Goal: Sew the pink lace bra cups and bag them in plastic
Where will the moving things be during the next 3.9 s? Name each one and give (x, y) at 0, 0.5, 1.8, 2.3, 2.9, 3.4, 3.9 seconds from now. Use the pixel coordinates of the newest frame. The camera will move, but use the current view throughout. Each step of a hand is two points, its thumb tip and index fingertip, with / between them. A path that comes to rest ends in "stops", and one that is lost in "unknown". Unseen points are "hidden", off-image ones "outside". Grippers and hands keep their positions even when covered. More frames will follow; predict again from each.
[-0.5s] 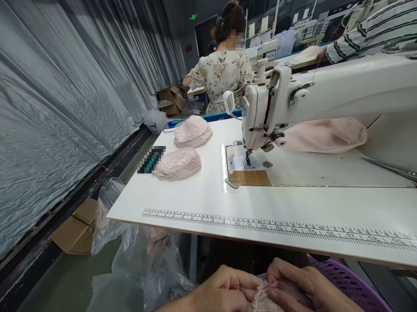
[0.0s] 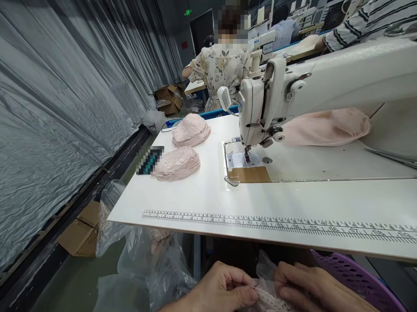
pink lace bra cup with sheer mesh: (268, 293) (282, 308) outside outside outside outside (266, 296)
left hand: (265, 294)/(267, 302) outside/(271, 309) outside outside outside outside outside

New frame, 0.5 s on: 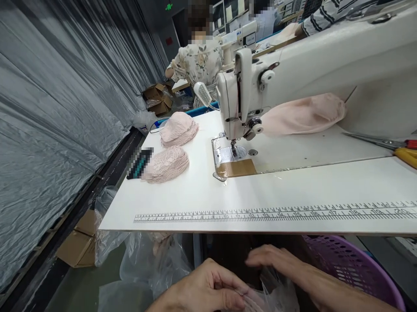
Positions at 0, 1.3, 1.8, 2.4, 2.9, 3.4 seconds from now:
pink lace bra cup with sheer mesh: (268, 296) (255, 310) outside (253, 307) (272, 310) (256, 286)
left hand: (252, 304)/(261, 298) outside outside outside/(242, 311) outside outside/(236, 309)
right hand: outside/(248, 268) outside outside outside outside (276, 290)/(267, 282)

